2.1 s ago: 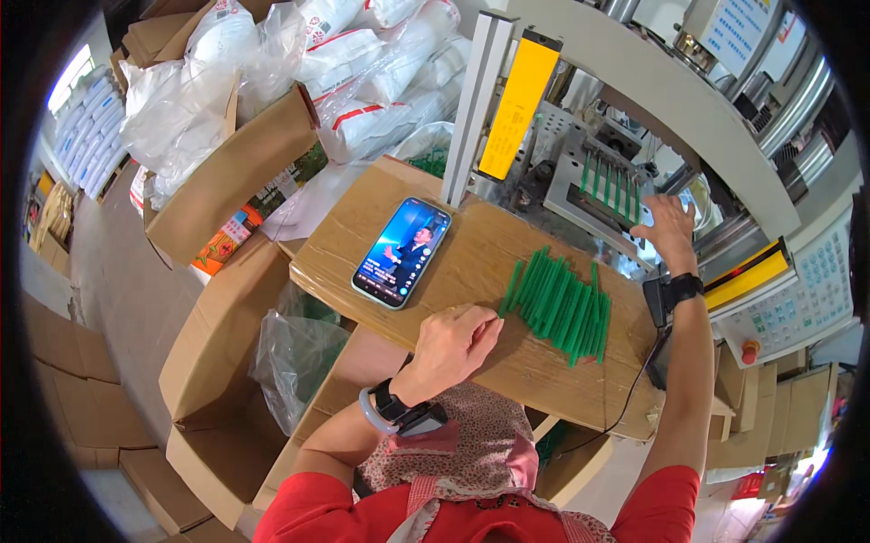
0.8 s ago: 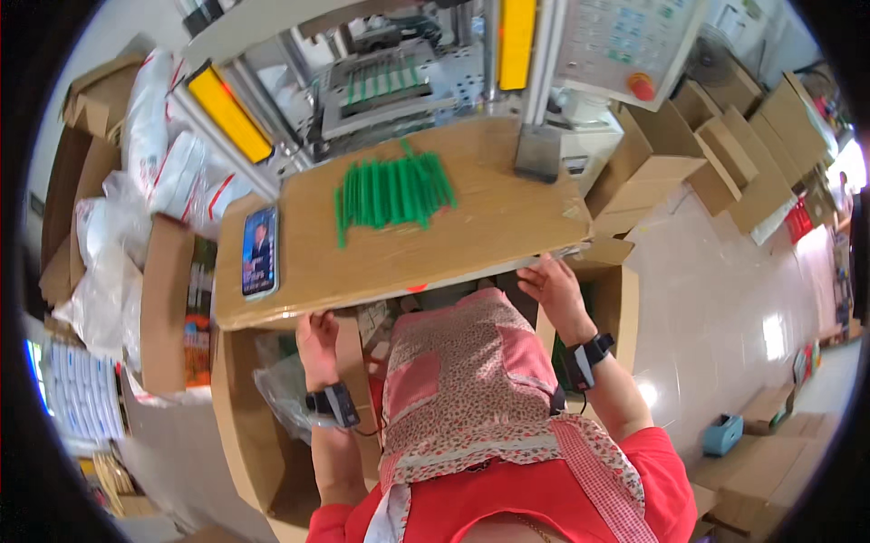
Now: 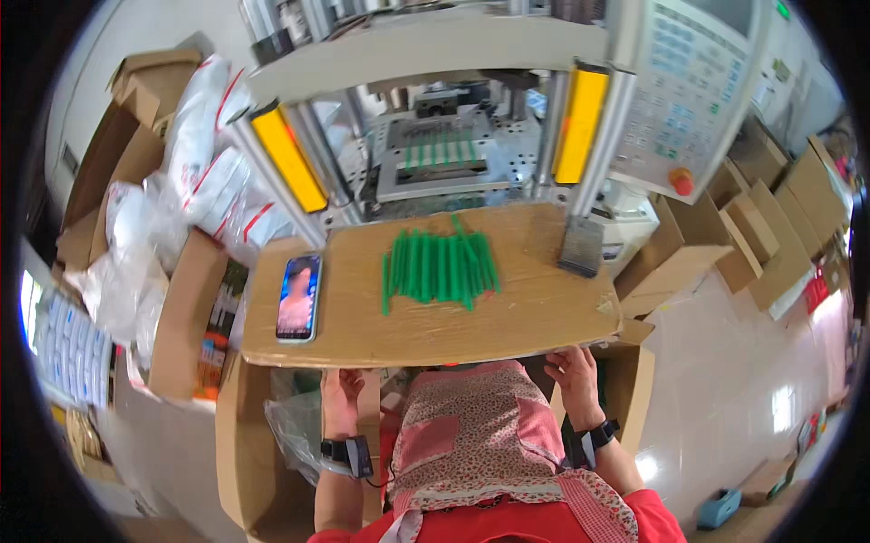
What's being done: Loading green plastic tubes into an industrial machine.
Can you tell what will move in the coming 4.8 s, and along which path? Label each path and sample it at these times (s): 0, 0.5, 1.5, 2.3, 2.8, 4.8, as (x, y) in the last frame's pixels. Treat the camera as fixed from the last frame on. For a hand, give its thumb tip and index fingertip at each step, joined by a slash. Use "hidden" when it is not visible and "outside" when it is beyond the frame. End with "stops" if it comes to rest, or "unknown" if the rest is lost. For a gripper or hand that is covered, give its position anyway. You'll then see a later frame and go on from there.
left hand: (330, 361)/(343, 363) (349, 358)/(359, 359) (379, 300)/(383, 307) stops
right hand: (572, 343)/(563, 343) (580, 343)/(570, 345) (565, 293)/(561, 297) stops

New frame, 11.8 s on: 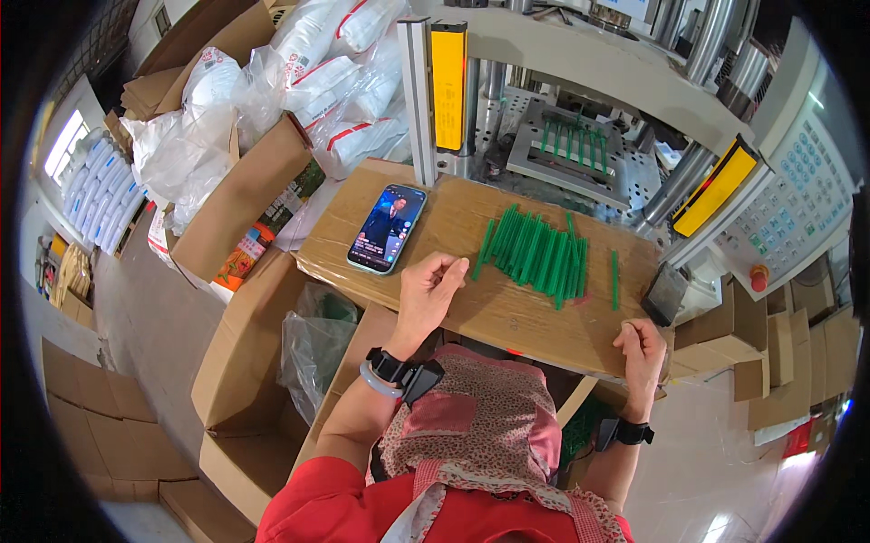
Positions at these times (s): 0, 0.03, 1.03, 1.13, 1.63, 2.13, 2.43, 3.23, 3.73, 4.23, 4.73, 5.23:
thin green plastic sprue: hidden hidden hidden hidden hidden hidden hidden (536, 174) (332, 126) hidden hidden hidden
left hand: (465, 264)/(462, 273) (464, 265)/(462, 273) (451, 266)/(450, 274) (451, 267)/(452, 275) (463, 265)/(462, 273) (538, 136)/(523, 141) (561, 106)/(548, 106) (534, 156)/(513, 155) (331, 124)/(327, 120) (391, 152)/(385, 151) (514, 150)/(512, 149) (528, 143)/(527, 143)

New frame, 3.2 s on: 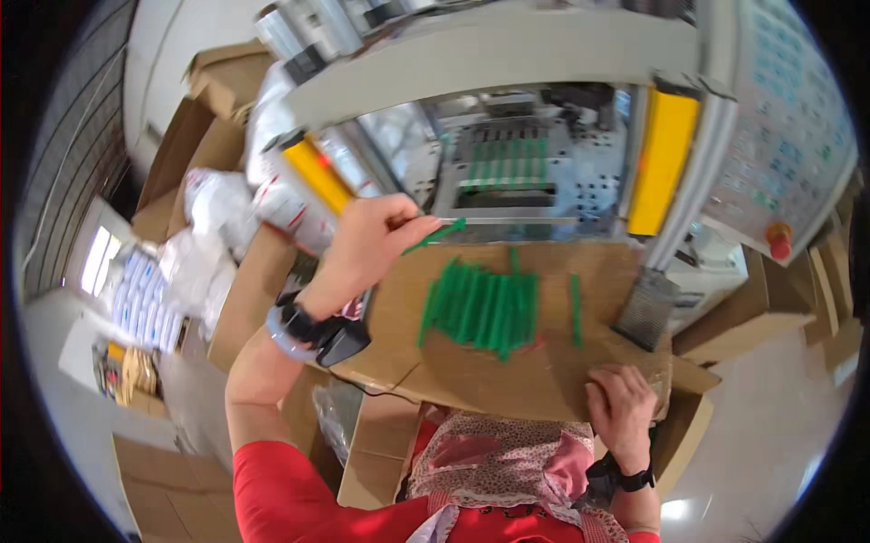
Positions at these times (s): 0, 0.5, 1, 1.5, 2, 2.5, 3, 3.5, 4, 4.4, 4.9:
thin green plastic sprue: (436, 235) (283, 235) hidden hidden hidden hidden hidden hidden hidden hidden hidden
bunch of green plastic tubes: (529, 160) (529, 160) (529, 160) (529, 160) (522, 161) (515, 159) (504, 155) (509, 154) (503, 151) (505, 145) (510, 154)
bunch of green plastic tubes: (485, 162) (485, 162) (485, 162) (485, 162) (485, 162) (477, 160) (474, 160) (486, 155) (490, 145) (492, 135) (481, 141)
left hand: (423, 220)/(407, 225) (280, 235)/(280, 231) (334, 243)/(332, 242) (438, 202)/(438, 200) (467, 179)/(469, 178) (453, 166)/(450, 167) (456, 173)/(456, 170) (476, 176)/(475, 163) (480, 171)/(479, 159) (484, 161)/(483, 167) (462, 152)/(462, 159)
right hand: (589, 391)/(593, 379) (611, 382)/(611, 376) (606, 368)/(608, 359) (541, 185)/(545, 185) (534, 177)/(535, 177) (528, 175)/(529, 177) (513, 177)/(515, 178) (511, 180)/(513, 184) (501, 181)/(505, 179) (500, 177)/(504, 178) (501, 190)/(513, 193)

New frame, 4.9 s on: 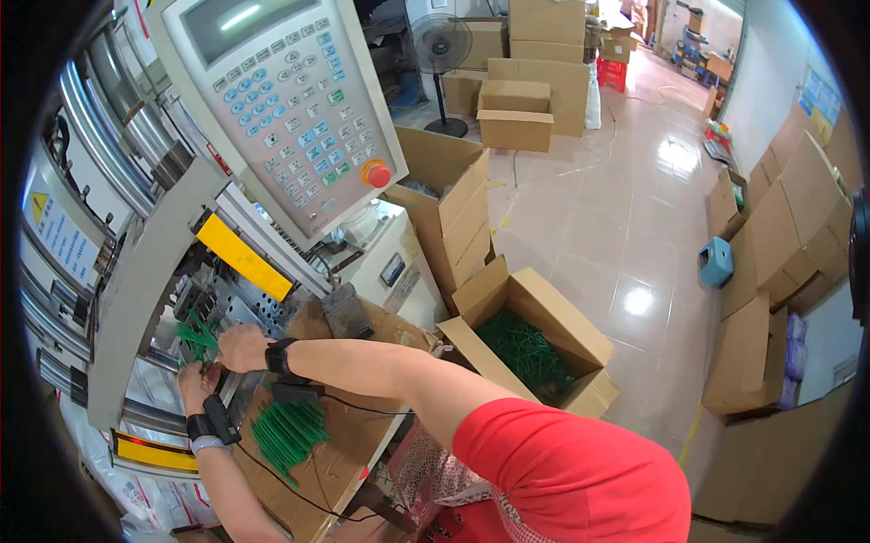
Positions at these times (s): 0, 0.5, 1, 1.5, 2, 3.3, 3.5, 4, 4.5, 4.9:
bunch of green plastic tubes: (205, 333) (362, 344) (519, 313) hidden hidden hidden hidden hidden hidden hidden
bunch of green plastic tubes: (192, 341) (190, 368) (205, 342) (218, 343) (490, 326) hidden hidden hidden hidden hidden
bunch of green plastic tubes: hidden hidden hidden hidden hidden (265, 439) (264, 431) (258, 428) (207, 368) (217, 340)
bunch of green plastic tubes: hidden hidden hidden hidden hidden (308, 377) (311, 377) (308, 359) (228, 333) (221, 322)
left hand: (195, 358)/(199, 363) (224, 361)/(223, 365) (216, 353)/(218, 356) (214, 378)/(219, 382) (488, 348)/(472, 334) (272, 438)/(265, 443) (273, 439)/(261, 440) (261, 434)/(251, 429) (214, 368)/(211, 372) (222, 343)/(220, 347)
right hand: (225, 357)/(234, 350) (422, 363)/(425, 354) (536, 327)/(545, 324) (547, 372)/(551, 372) (557, 395)/(559, 395) (308, 375)/(294, 351) (308, 375)/(298, 354) (309, 357)/(290, 336) (227, 339)/(229, 324) (223, 320)/(230, 313)

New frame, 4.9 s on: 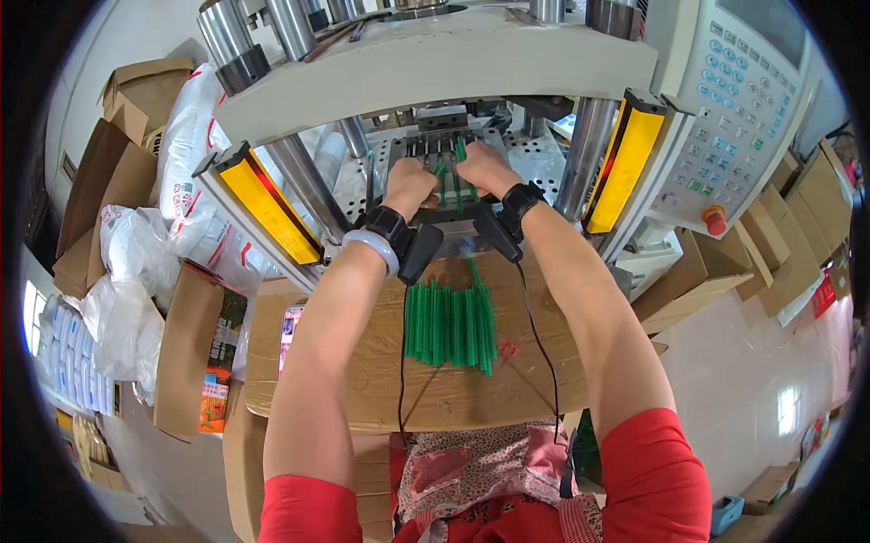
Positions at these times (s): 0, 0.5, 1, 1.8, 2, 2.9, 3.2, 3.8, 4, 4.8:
bunch of green plastic tubes: (438, 178) (420, 184) (416, 190) (418, 190) (433, 193) (433, 193) (433, 193) (433, 193) (433, 193) hidden
bunch of green plastic tubes: (464, 170) (466, 182) (468, 184) (466, 187) (476, 189) (476, 189) (476, 189) hidden hidden hidden
left hand: (438, 184)/(432, 184) (421, 179)/(416, 183) (406, 175)/(394, 180) (406, 174)/(395, 175) (436, 216)/(425, 212) (374, 363)/(373, 366) (383, 365)/(383, 367) (368, 374)/(364, 371) (363, 376)/(360, 376) (374, 381)/(372, 384)
right hand: (463, 169)/(472, 170) (470, 168)/(477, 177) (473, 168)/(493, 174) (467, 183)/(474, 176) (554, 306)/(552, 289) (595, 334)/(596, 306) (511, 263)/(504, 216) (429, 215)/(419, 177) (427, 211)/(417, 176) (421, 221)/(397, 207)

